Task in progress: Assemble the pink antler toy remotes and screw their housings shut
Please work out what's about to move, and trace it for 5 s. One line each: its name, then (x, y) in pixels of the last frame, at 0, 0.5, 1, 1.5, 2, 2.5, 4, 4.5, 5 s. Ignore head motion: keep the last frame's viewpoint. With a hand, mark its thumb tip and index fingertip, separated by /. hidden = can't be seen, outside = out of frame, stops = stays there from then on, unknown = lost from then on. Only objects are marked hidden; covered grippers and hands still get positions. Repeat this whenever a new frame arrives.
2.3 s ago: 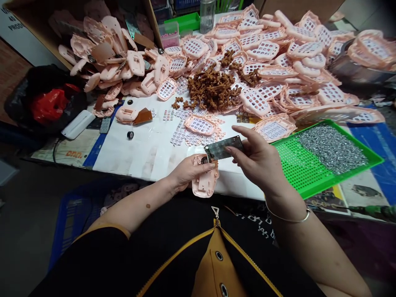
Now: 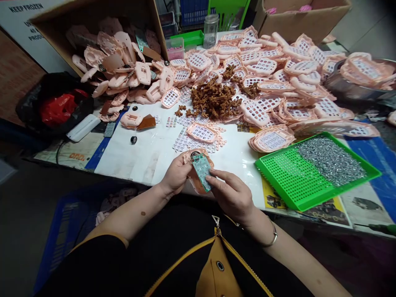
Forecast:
pink back housing: (199, 172) (200, 174) (202, 180) (205, 192) (203, 192) (208, 188) (207, 184) (239, 182) (238, 181)
green circuit board: (203, 172) (203, 173) (205, 180) (208, 194) (206, 195) (209, 188) (208, 184) (239, 183) (239, 181)
left hand: (202, 159)/(202, 153) (197, 162)/(205, 156) (206, 169)/(210, 164) (213, 185)/(216, 183) (211, 183)/(212, 180) (214, 192)/(221, 170) (215, 185)/(219, 172) (251, 188)/(251, 173) (250, 184)/(246, 169)
right hand: (213, 185)/(205, 177) (209, 187)/(203, 177) (203, 194)/(204, 168) (207, 190)/(208, 171) (204, 208)/(205, 175) (205, 204)/(206, 175) (211, 186)/(206, 169) unknown

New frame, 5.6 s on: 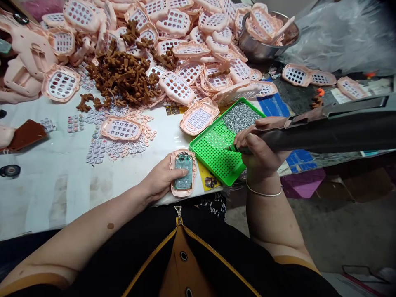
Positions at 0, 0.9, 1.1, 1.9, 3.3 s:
right hand: (248, 138)/(253, 126) (233, 212)/(241, 188) (230, 212)/(238, 189) (211, 202)/(221, 189) (245, 134)/(257, 126)

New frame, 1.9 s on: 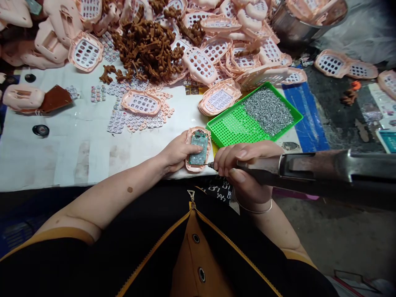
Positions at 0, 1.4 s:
grey electric screwdriver: (306, 172) (355, 118)
right hand: (226, 175)/(240, 160) (269, 114)/(283, 108)

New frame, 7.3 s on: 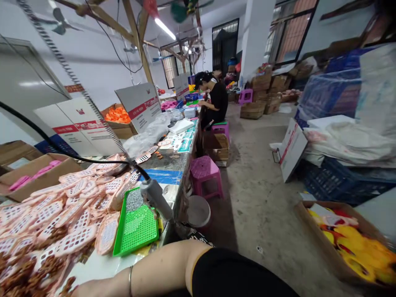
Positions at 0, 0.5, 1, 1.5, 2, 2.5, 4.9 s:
brown toy antler: hidden hidden (87, 291) (82, 295) outside outside outside

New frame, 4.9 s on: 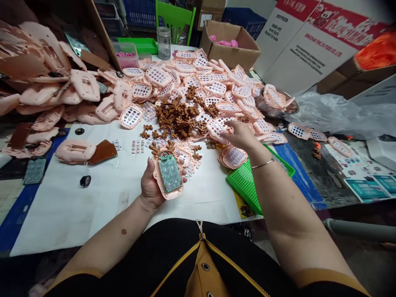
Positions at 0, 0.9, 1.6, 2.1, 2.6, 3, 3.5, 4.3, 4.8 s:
pink back housing: (168, 174) (169, 171) (178, 188) (178, 191) (180, 188) (178, 180) (181, 179) (185, 176) (188, 182)
green circuit board: (170, 173) (170, 170) (179, 187) (179, 190) (181, 188) (179, 179) hidden hidden hidden
pink front housing with keypad: (235, 156) (236, 155) (206, 180) (211, 185) (211, 186) (198, 182) (192, 184) (197, 178) (203, 189)
brown toy antler: (155, 149) (154, 148) (172, 158) (175, 160) (176, 158) (170, 154) (183, 155) (183, 165) (175, 177)
brown toy antler: (170, 147) (168, 146) (188, 159) (192, 162) (190, 159) (178, 154) (184, 152) (189, 156) (194, 171)
left hand: (151, 155)/(175, 156) (148, 153)/(174, 151) (164, 168)/(193, 170) (165, 172)/(194, 174) (169, 171)/(189, 174) (174, 167)/(183, 165) (192, 170)/(185, 171) (201, 180)/(193, 160) (193, 184)/(190, 171)

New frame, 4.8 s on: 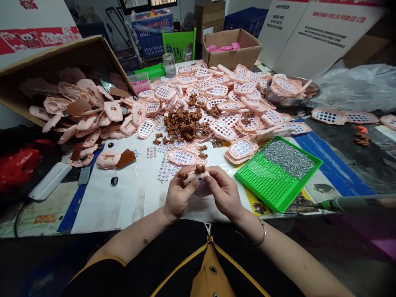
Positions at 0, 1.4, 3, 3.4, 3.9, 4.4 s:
pink back housing: (194, 179) (217, 172) (192, 176) (193, 179) (198, 177) (198, 180)
pink front housing with keypad: (199, 180) (218, 169) (194, 174) (197, 176) (200, 174) (198, 184)
brown toy antler: (182, 175) (222, 149) (175, 158) (178, 155) (187, 154) (185, 162)
brown toy antler: (200, 169) (231, 153) (188, 150) (185, 152) (177, 163) (178, 164)
left hand: (198, 180)/(196, 170) (213, 178)/(206, 166) (183, 161)/(191, 167) (180, 167)/(192, 160) (190, 163)/(191, 163) (190, 161)/(193, 165)
right hand: (207, 178)/(202, 175) (223, 167)/(214, 162) (197, 185)/(195, 173) (203, 183)/(201, 189) (202, 186)/(199, 181) (205, 174)/(199, 187)

